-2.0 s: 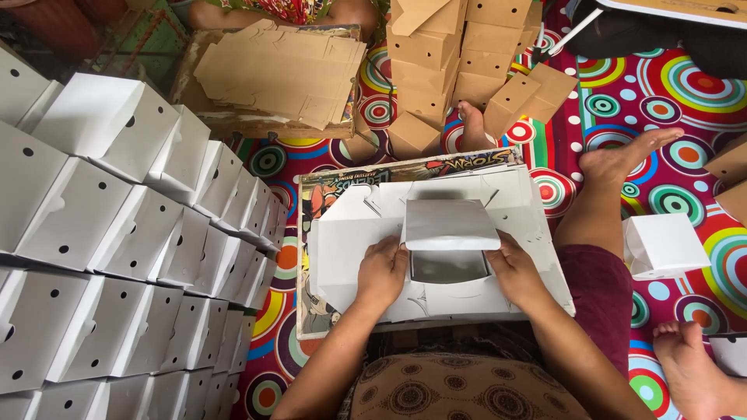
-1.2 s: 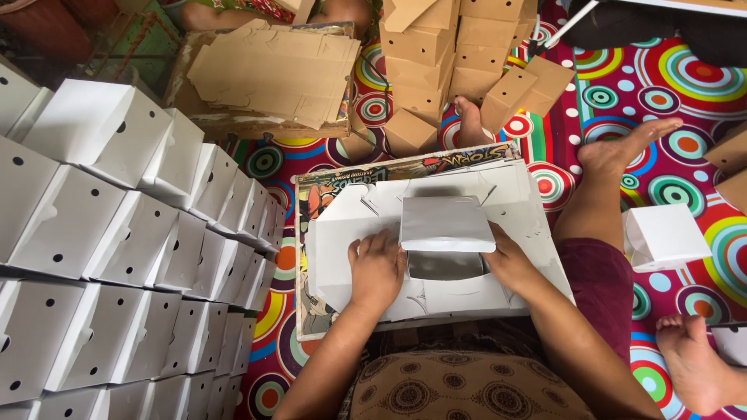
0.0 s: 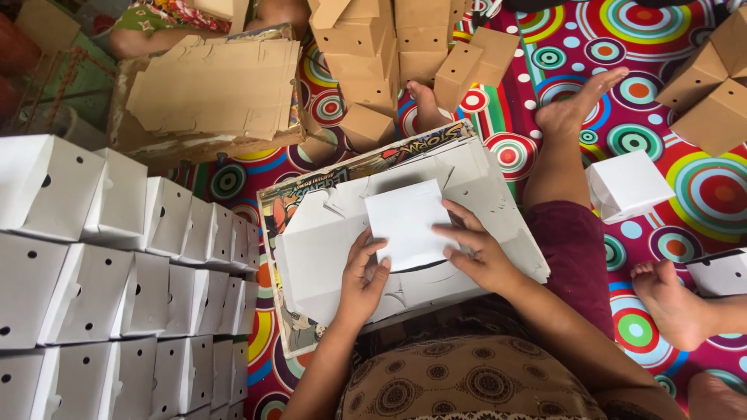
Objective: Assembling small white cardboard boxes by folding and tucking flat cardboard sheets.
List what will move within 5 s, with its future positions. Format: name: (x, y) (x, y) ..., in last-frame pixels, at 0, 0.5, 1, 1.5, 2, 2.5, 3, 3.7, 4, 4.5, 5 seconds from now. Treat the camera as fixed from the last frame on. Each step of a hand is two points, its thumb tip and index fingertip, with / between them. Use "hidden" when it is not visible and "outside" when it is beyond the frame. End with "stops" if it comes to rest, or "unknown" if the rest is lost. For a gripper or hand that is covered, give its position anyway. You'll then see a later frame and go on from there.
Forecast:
white cardboard box: (410, 226) (637, 153) (703, 166) (703, 166) (703, 166) (703, 166) (703, 166) (703, 166) (703, 166) hidden hidden
white cardboard box: hidden (410, 230) (405, 234) (402, 228) (400, 237) (402, 236) (394, 235) (382, 218) (390, 219) (392, 229) (406, 209)
left hand: (387, 259)/(388, 240) (410, 285)/(407, 253) (437, 307)/(435, 274) (429, 284)/(432, 272) (381, 248)/(387, 253) (401, 252)/(406, 272) (420, 258)/(424, 256) (385, 225)/(381, 229) (404, 235)/(400, 237) (432, 254)/(430, 245) (413, 259)/(411, 244)
right hand: (445, 251)/(430, 229) (645, 204)/(622, 169) (517, 273)/(512, 238) (515, 284)/(498, 258) (524, 286)/(507, 245) (461, 243)/(457, 248) (436, 256)/(432, 255) (429, 256)/(424, 244) (431, 255)/(419, 255) (441, 244)/(432, 238) (492, 259)/(482, 257)

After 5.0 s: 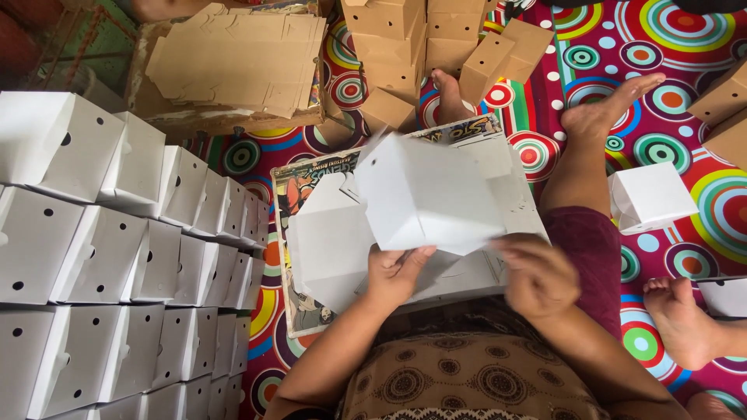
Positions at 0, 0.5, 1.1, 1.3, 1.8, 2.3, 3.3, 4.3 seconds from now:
white cardboard box: (426, 198) (459, 223) (412, 242) (417, 244) (421, 260) (417, 253) (398, 236) (450, 228)
left hand: (428, 249)/(427, 234) (389, 241)/(385, 202) (407, 238)/(410, 238) (415, 246)/(423, 247) (431, 260)/(436, 248) (415, 232)/(417, 218) (434, 233)/(418, 216) (404, 243)/(374, 205)
right hand: (512, 258)/(502, 255) (517, 215)/(512, 184) (447, 223)/(432, 200) (445, 228)/(437, 201) (451, 261)/(437, 245) (458, 240)/(452, 231) (453, 221)/(444, 216) (513, 214)/(527, 202)

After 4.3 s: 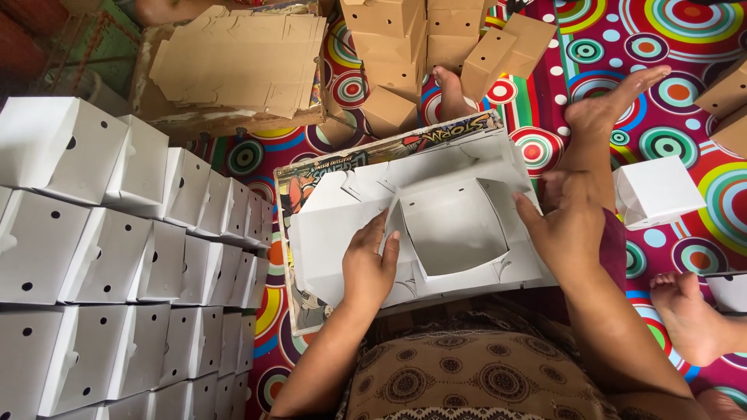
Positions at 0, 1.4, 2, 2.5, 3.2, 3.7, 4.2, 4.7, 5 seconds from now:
white cardboard box: (451, 224) (454, 226) (448, 211) (495, 210) outside outside stops
white cardboard box blank: hidden hidden hidden (383, 227) (425, 213) (409, 212) (405, 220) stops
left hand: (404, 239)/(374, 202) (401, 249)/(391, 198) (427, 243)/(427, 218) (440, 265)/(444, 216) (460, 271)/(457, 232) (445, 255)/(448, 250) (411, 227)/(418, 225) (418, 226)/(426, 227) (436, 242)/(444, 243)
right hand: (515, 210)/(529, 198) (484, 241)/(498, 179) (478, 238)/(472, 222) (532, 211)/(527, 184) outside (505, 266)/(496, 238) (504, 260)/(503, 227) (535, 244)/(521, 233) (496, 241)/(492, 240)

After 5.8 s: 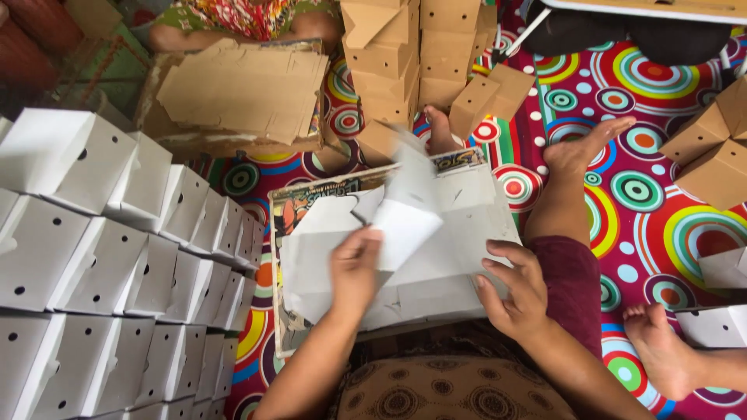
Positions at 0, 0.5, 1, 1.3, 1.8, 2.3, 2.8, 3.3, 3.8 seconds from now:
white cardboard box blank: (399, 216) (393, 247) (399, 268) (395, 262) (400, 265) (364, 252) (316, 255) (368, 256) (408, 304)
left hand: (376, 236)/(382, 232) (383, 250)/(373, 241) (415, 270)/(402, 250) (418, 281)/(412, 254) (417, 285)/(409, 257) (369, 282)/(368, 265) (331, 309)/(326, 279) (350, 315)/(360, 307) (301, 355)/(299, 333)
right hand: (479, 275)/(482, 259) (442, 286)/(454, 258) (451, 267)/(439, 267) (441, 277)/(436, 271) (428, 276)/(424, 270) (406, 294)/(390, 281) (461, 263)/(454, 246) (629, 293)/(626, 260) (600, 334)/(590, 309)

